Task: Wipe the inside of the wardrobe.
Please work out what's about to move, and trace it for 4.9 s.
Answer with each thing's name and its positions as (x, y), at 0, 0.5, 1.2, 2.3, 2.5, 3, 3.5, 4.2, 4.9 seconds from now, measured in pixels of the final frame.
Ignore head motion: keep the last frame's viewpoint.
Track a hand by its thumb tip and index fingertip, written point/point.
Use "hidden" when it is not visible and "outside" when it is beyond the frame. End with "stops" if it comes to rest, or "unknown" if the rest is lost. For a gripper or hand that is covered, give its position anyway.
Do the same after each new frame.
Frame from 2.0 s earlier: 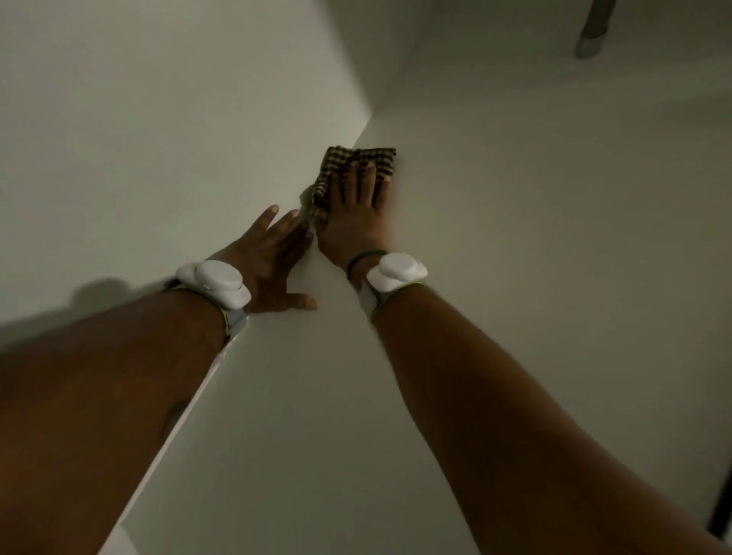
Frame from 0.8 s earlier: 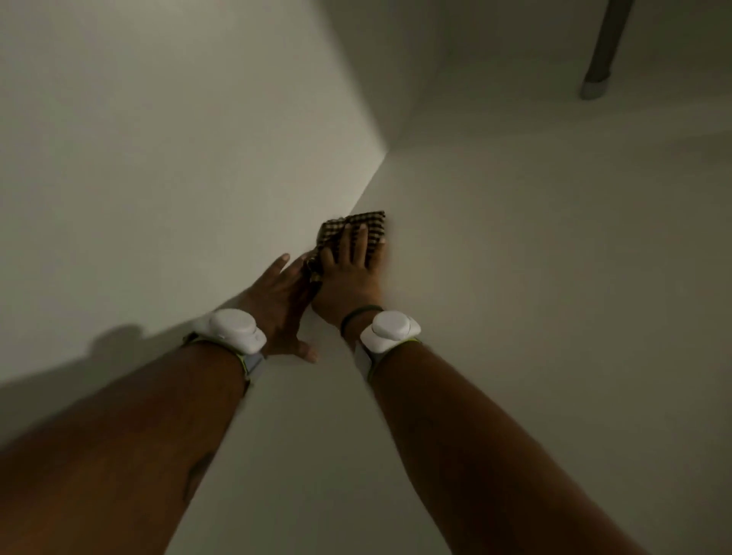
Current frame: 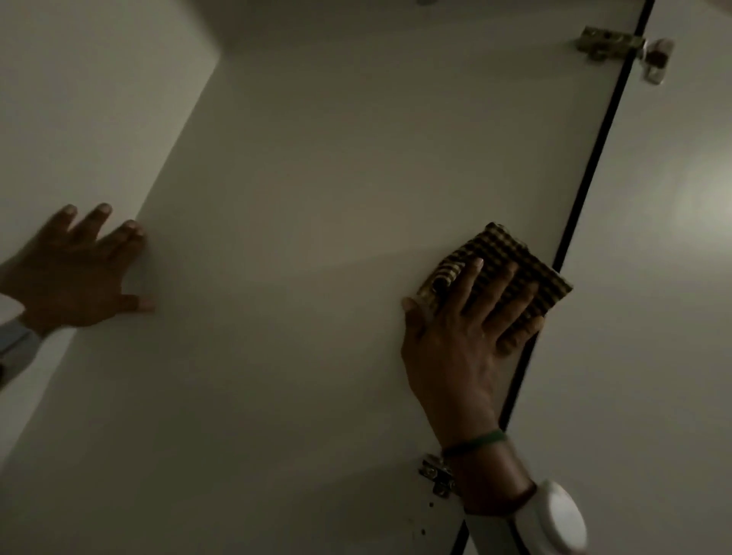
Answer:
black and beige checkered cloth: (492, 283) (170, 201) (480, 366) (431, 376) (455, 407) (130, 314) (287, 408) (184, 396) (306, 467)
left hand: (148, 310)/(128, 233) (139, 342)/(131, 241) (137, 363)/(112, 291) (276, 433)/(196, 372) (268, 446)/(193, 388) (230, 503)/(162, 429) (225, 498)/(157, 443) (208, 537)/(147, 490) (207, 542)/(145, 487)
right hand: (413, 299)/(482, 268) (133, 243)/(149, 203) (401, 407)/(460, 358) (400, 429)/(408, 370) (407, 471)/(429, 401) (117, 376)/(123, 331) (269, 471)/(271, 407) (175, 478)/(176, 413) (320, 543)/(295, 479)

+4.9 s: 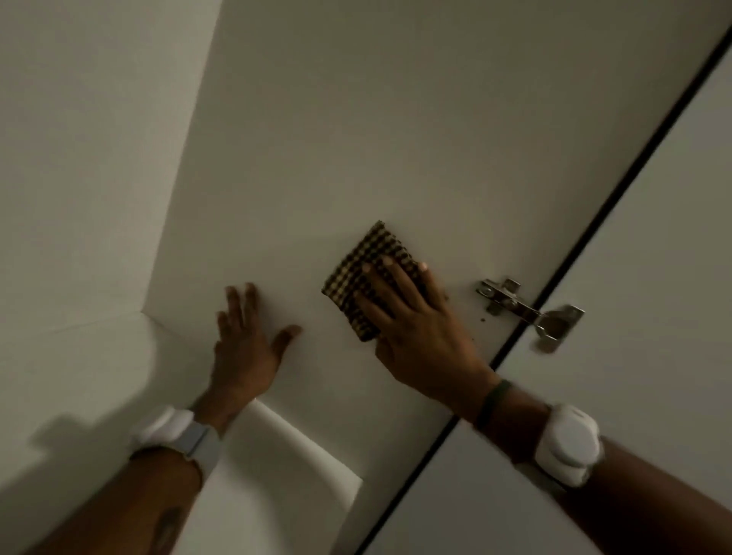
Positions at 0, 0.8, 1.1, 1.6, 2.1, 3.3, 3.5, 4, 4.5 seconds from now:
black and beige checkered cloth: (374, 280) (265, 237) (188, 192) (415, 343) (285, 296) (358, 380) (273, 339) (163, 281) (381, 439)
left hand: (297, 328)/(250, 288) (281, 357)/(230, 310) (282, 359)/(230, 313) (279, 363)/(234, 316) (252, 374)/(226, 335) (235, 390)/(217, 347) (238, 392)/(221, 360) (223, 387)/(211, 360) (222, 384)/(210, 359)
right hand: (384, 335)/(365, 288) (274, 289)/(254, 252) (192, 235)/(179, 210) (430, 394)/(403, 348) (301, 348)/(277, 310) (374, 431)/(349, 387) (292, 382)/(270, 349) (176, 322)/(163, 296) (406, 483)/(372, 442)

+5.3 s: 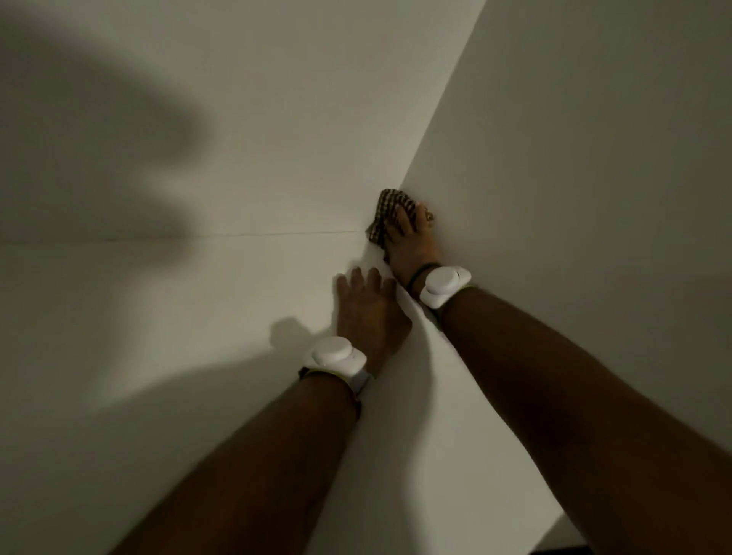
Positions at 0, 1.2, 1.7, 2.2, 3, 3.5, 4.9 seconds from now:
black and beige checkered cloth: (396, 220) (283, 245) outside (384, 248) outside (413, 289) (394, 349)
left hand: (395, 311)/(387, 290) (141, 348)/(132, 317) outside (199, 401)/(140, 357) outside outside outside
right hand: (384, 254)/(383, 223) (239, 272)/(257, 248) outside (362, 263)/(366, 239) outside (385, 310)/(394, 281) (349, 378)/(371, 338)

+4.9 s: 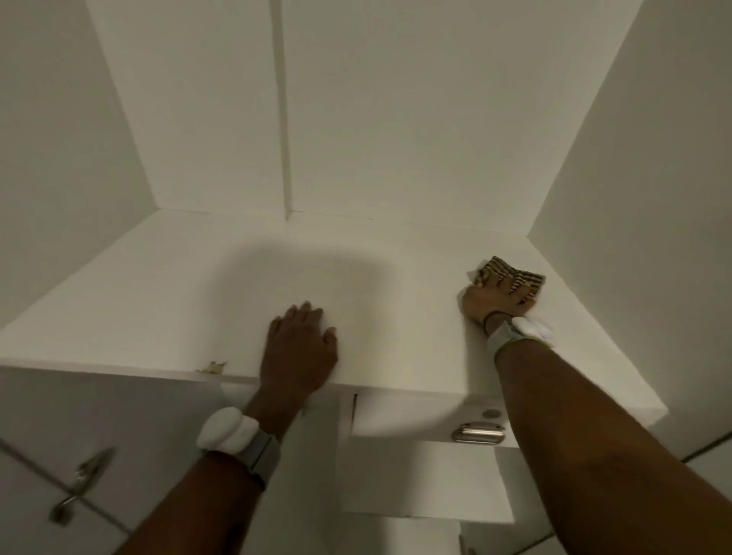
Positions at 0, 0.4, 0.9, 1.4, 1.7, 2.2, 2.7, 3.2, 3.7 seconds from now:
black and beige checkered cloth: (508, 283) (284, 275) (572, 310) (368, 284) (266, 295) (606, 354) (444, 324) (332, 331) (616, 373)
left hand: (332, 329)/(318, 311) (330, 359)/(314, 338) (336, 345)/(311, 336) (318, 377)/(309, 346) (299, 398)/(291, 366) (344, 387)/(320, 358) (329, 425)/(321, 369) (298, 437)/(298, 388) (340, 419)/(341, 369)
right hand: (474, 290)/(494, 278) (263, 294)/(269, 277) (547, 318)/(559, 307) (333, 301)/(348, 279) (245, 316)/(254, 294) (574, 362)/(584, 342) (406, 338)/(424, 313) (309, 354)/(316, 328) (582, 381)/(592, 363)

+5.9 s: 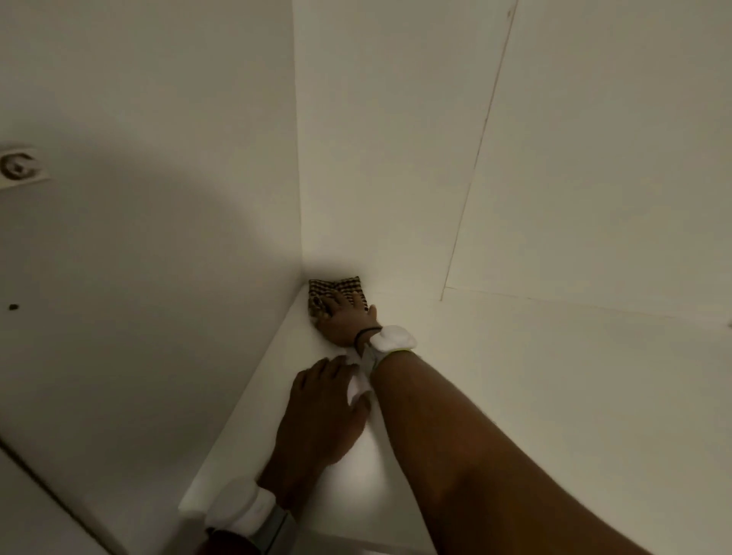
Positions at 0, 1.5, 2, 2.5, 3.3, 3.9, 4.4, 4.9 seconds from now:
black and beige checkered cloth: (337, 298) (396, 321) (479, 338) (337, 345) (329, 368) (521, 393) (373, 400) (415, 430)
left hand: (366, 395)/(353, 371) (370, 403)/(350, 368) (367, 416)/(348, 379) (363, 452)/(345, 410) (347, 539)/(339, 483) (351, 535)/(331, 479) outside/(313, 525) outside/(302, 530)
right hand: (315, 316)/(325, 297) (367, 339)/(380, 316) (427, 348)/(462, 328) (309, 366)/(320, 342) (290, 396)/(305, 364) (490, 412)/(498, 383) (333, 430)/(350, 390) (386, 465)/(390, 420)

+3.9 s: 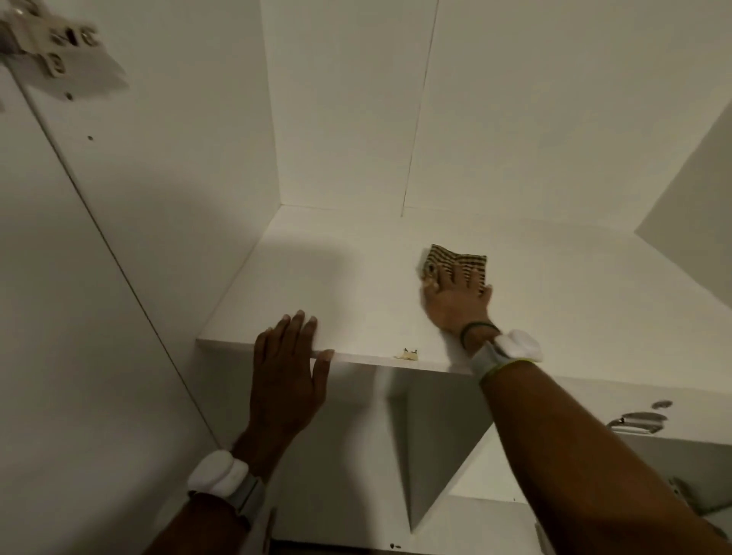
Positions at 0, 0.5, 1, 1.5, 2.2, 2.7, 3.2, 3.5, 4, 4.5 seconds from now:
black and beige checkered cloth: (455, 270) (341, 275) (372, 291) (384, 299) (432, 326) (373, 322) (292, 324) (483, 337) (521, 335) (455, 254)
left hand: (323, 349)/(309, 322) (303, 384)/(297, 342) (302, 397)/(289, 346) (290, 420)/(284, 360) (295, 391)/(281, 341) (262, 396)/(248, 350) (257, 365)/(244, 335) (415, 353)/(411, 332) (451, 349)/(447, 343) (437, 292)/(427, 267)
right hand: (431, 284)/(440, 267) (310, 295)/(323, 272) (349, 312)/(354, 288) (354, 314)/(370, 291) (408, 349)/(414, 321) (330, 347)/(353, 323) (277, 368)/(275, 333) (462, 361)/(467, 334) (500, 357)/(494, 330) (433, 267)/(440, 250)

